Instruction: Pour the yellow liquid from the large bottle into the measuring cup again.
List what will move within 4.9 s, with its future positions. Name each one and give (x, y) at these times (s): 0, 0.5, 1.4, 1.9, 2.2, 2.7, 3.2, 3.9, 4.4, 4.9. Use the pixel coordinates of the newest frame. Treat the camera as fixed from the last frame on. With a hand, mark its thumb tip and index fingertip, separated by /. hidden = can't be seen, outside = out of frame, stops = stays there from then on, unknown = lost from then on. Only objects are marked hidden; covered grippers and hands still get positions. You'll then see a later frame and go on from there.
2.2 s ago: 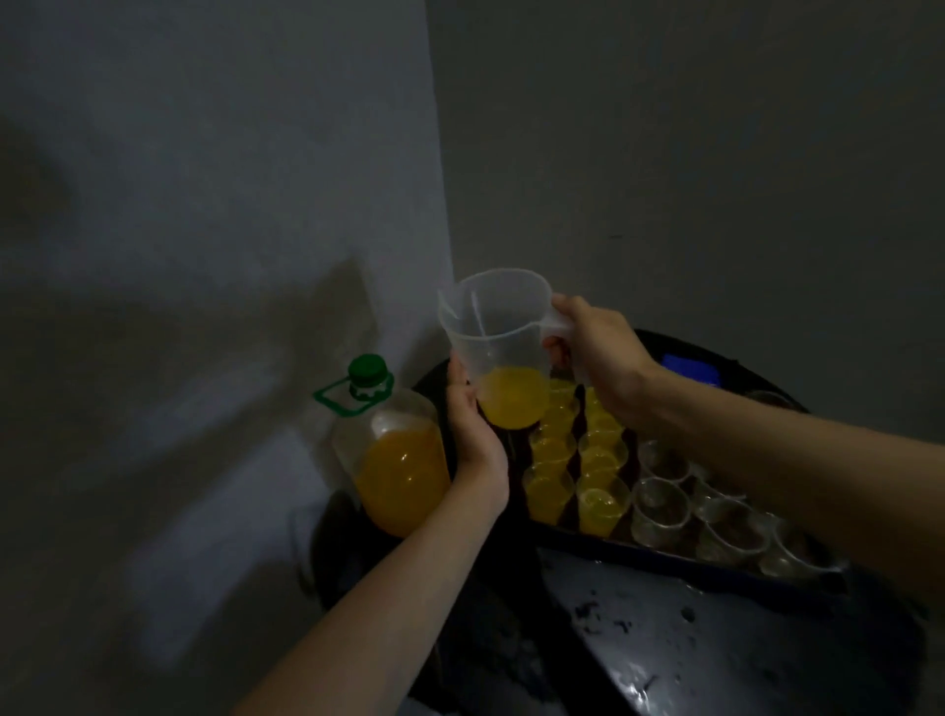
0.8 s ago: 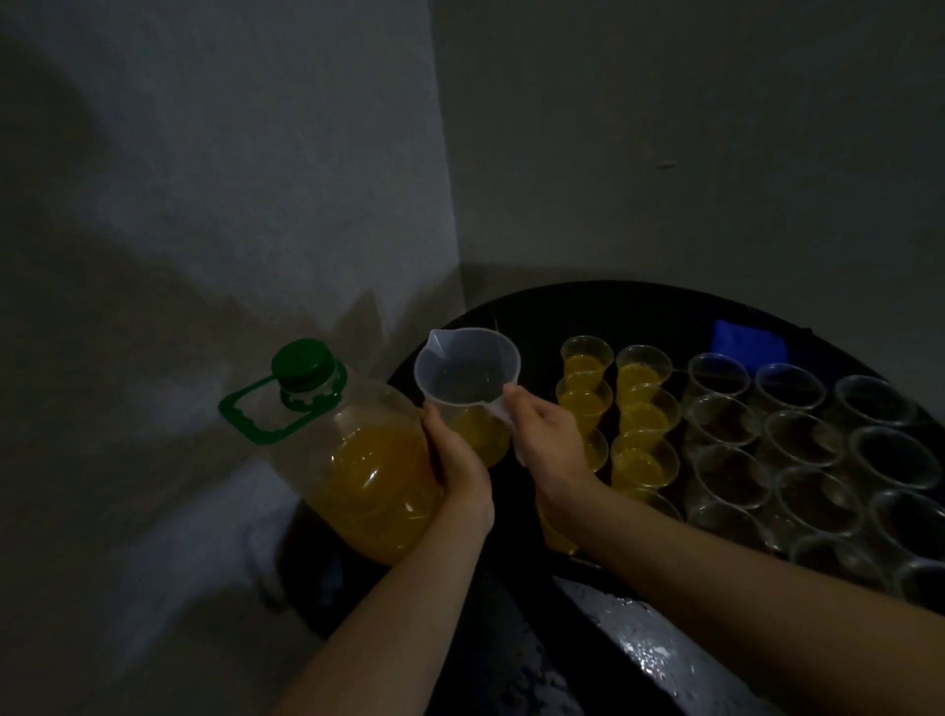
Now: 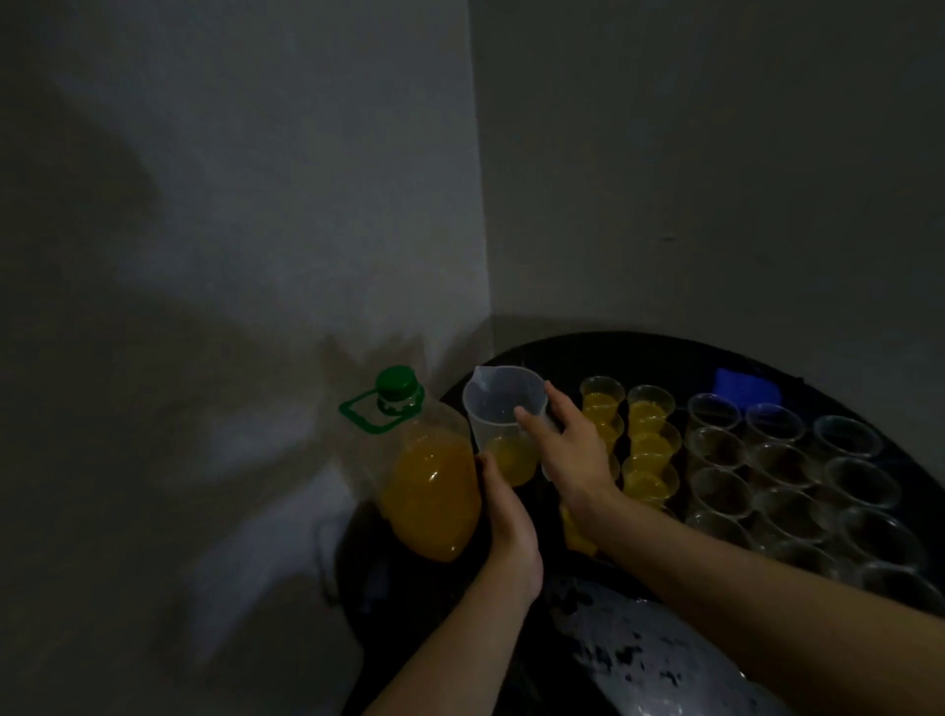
green bottle cap: (396, 382) (396, 382) (390, 378) (390, 377) (393, 347) (483, 447) (488, 540) (493, 550) (497, 558) (497, 558)
left hand: (484, 451)/(487, 448) (441, 521)/(438, 516) (454, 489)/(368, 427) stops
right hand: (519, 407)/(549, 377) (394, 389)/(419, 344) (379, 398)/(384, 376) (373, 399)/(392, 379) (398, 367)/(368, 341) (466, 461)/(482, 421) (475, 545)/(496, 520) (490, 577)/(504, 532) (371, 443)/(373, 400) (368, 394)/(371, 389)

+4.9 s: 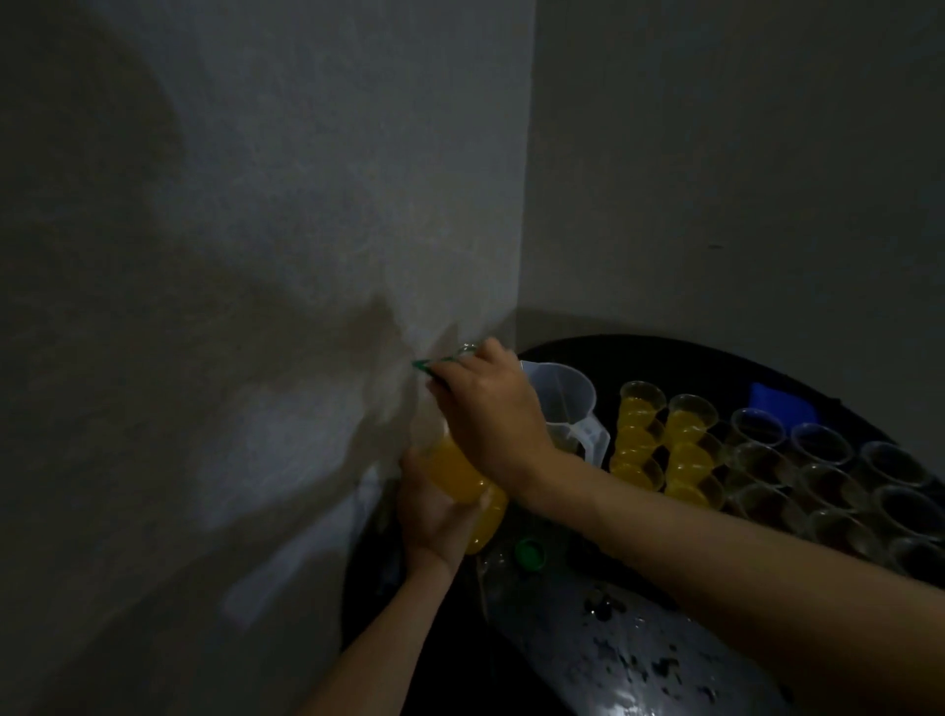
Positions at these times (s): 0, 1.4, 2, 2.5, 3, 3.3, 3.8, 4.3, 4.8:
large clear bottle with green handle: (467, 458) (441, 447) (439, 454) (432, 454) (426, 454) (424, 450) (419, 448) (422, 446) (417, 439)
left hand: (492, 479)/(429, 448) (478, 465)/(439, 381) (478, 473)/(452, 391) (467, 472)/(447, 382) (462, 471)/(445, 382) (459, 470)/(443, 378) (455, 469)/(439, 377) (456, 463)/(443, 371) (455, 459)/(441, 364)
right hand: (433, 382)/(432, 376) (535, 328)/(529, 321) (549, 351)/(542, 347) (545, 359)/(537, 355) (543, 359)/(535, 355) (540, 359)/(531, 356) stops

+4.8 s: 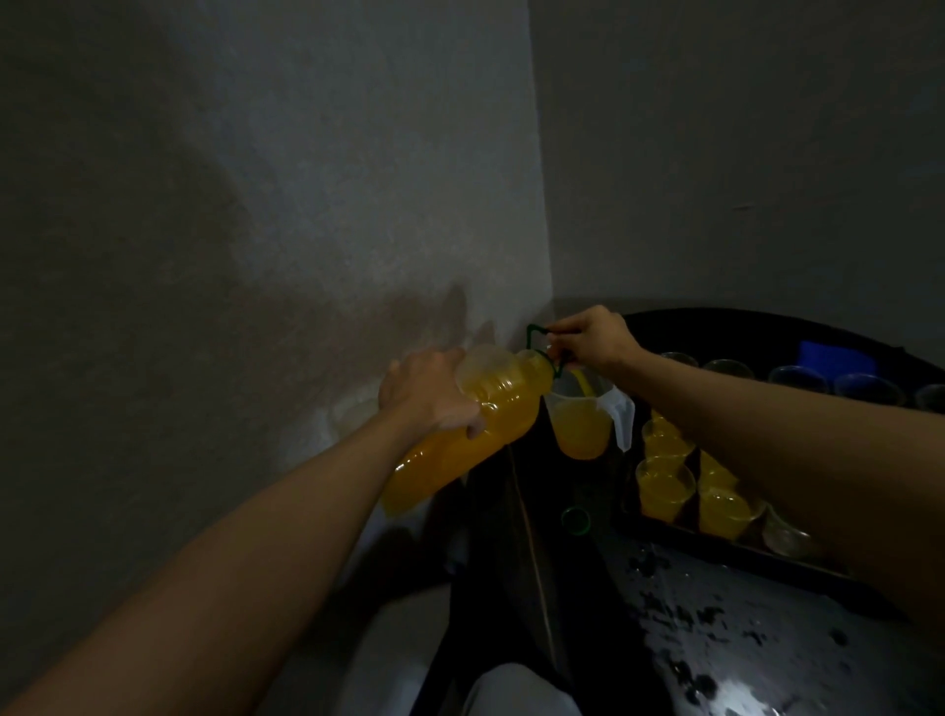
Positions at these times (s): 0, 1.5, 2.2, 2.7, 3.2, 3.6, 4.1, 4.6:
left hand: (485, 433)/(468, 355) (483, 427)/(468, 351) (481, 424)/(464, 347) (479, 417)/(460, 339) (479, 419)/(458, 337) (470, 426)/(448, 342) (476, 432)/(453, 349) (492, 441)/(464, 351)
right hand: (554, 337)/(547, 334) (556, 334)/(550, 336) (554, 330)/(547, 329) (551, 318)/(545, 318) (551, 318)/(545, 318) (546, 326)/(540, 323) (549, 333)/(542, 332) (559, 324)/(551, 323)

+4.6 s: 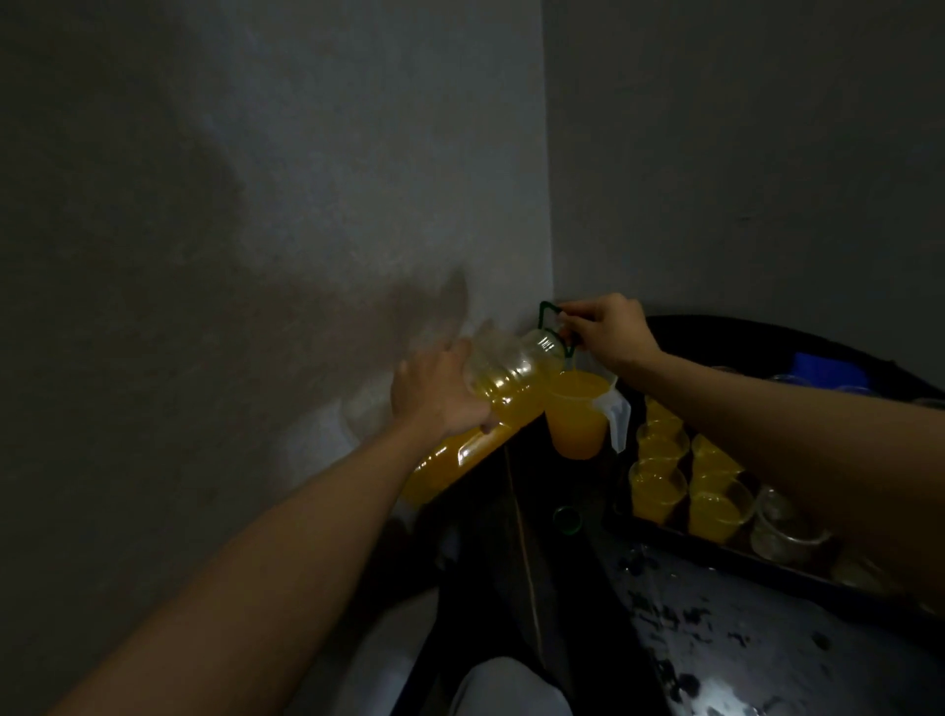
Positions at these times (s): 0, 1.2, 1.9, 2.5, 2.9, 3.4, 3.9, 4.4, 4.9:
large clear bottle with green handle: (468, 409) (498, 439) (505, 438) stops
green bottle cap: (567, 520) (567, 520) (567, 520) (572, 476) (576, 443) (581, 393) (486, 341) (486, 352) (484, 352)
left hand: (497, 426)/(473, 338) (548, 459)/(452, 440) (542, 451)/(456, 395) (541, 448)/(461, 396) (541, 451)/(460, 397) (540, 449)/(467, 395) stops
right hand: (566, 316)/(559, 314) (488, 398)/(468, 380) (512, 417)/(506, 369) (558, 491)/(572, 471) (550, 527)/(562, 504) (558, 398)/(574, 389) (469, 353)/(481, 315) (495, 372)/(473, 351) (452, 366)/(486, 334)

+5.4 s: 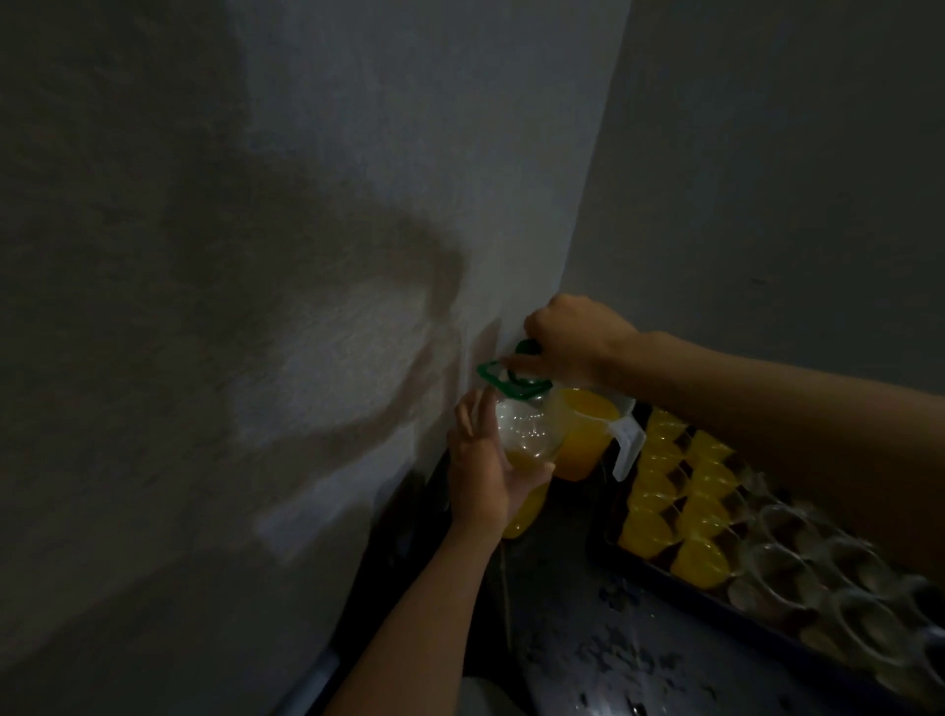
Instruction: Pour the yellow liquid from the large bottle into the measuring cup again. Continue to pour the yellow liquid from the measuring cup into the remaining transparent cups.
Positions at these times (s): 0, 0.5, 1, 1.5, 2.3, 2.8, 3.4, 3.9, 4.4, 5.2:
clear plastic measuring cup: (586, 425) (586, 425) (586, 425) (586, 425) (586, 425) (586, 425) (594, 428) (586, 433) (573, 427) (684, 379)
large clear bottle with green handle: (521, 443) (514, 443) (508, 442) (505, 443) (451, 454) stops
green bottle cap: (529, 350) (517, 352) (510, 350) (486, 357) (450, 367) stops
left hand: (553, 466)/(488, 388) (552, 466)/(492, 393) (553, 465)/(494, 395) (563, 475)/(478, 387) (637, 442)/(609, 403) (632, 431)/(566, 400) (610, 431)/(559, 415) (599, 433)/(541, 423) (574, 427)/(522, 415) (627, 393)/(628, 346)
right hand: (503, 357)/(543, 345) (519, 360)/(521, 356) (513, 358)/(534, 345) (521, 340)/(508, 330) (624, 377)/(608, 349) (622, 383)/(633, 397) (607, 411)/(614, 432) (603, 433)/(595, 436) (598, 420)/(585, 423) (740, 353)/(722, 366)

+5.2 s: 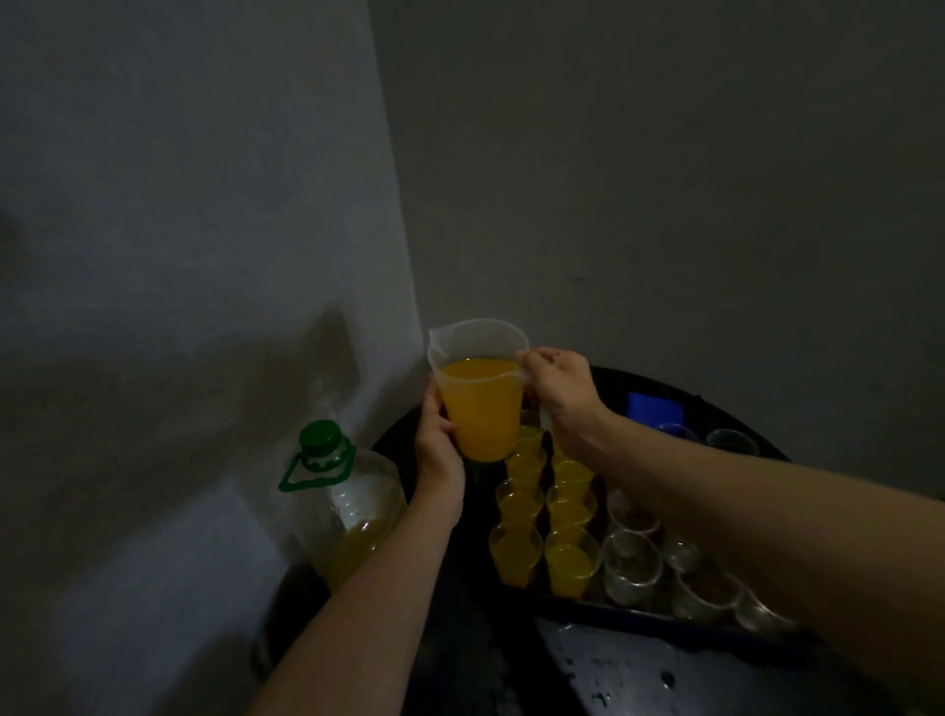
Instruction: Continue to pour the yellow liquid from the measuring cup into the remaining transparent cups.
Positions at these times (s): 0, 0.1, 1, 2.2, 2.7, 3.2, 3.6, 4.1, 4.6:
clear plastic measuring cup: (481, 390) (505, 387) (713, 403) (740, 378) (726, 381) stops
left hand: (445, 415)/(439, 372) (459, 407)/(458, 370) (665, 431)/(659, 388) (722, 421)/(691, 379) (709, 423)/(675, 384) (706, 424)/(674, 386) stops
right hand: (521, 353)/(510, 368) (551, 349)/(544, 365) (767, 350)/(783, 371) (774, 325)/(783, 331) (751, 326)/(753, 331) (742, 324)/(749, 330) (735, 325)/(739, 333) (739, 328)/(742, 336) (737, 320)/(742, 328)

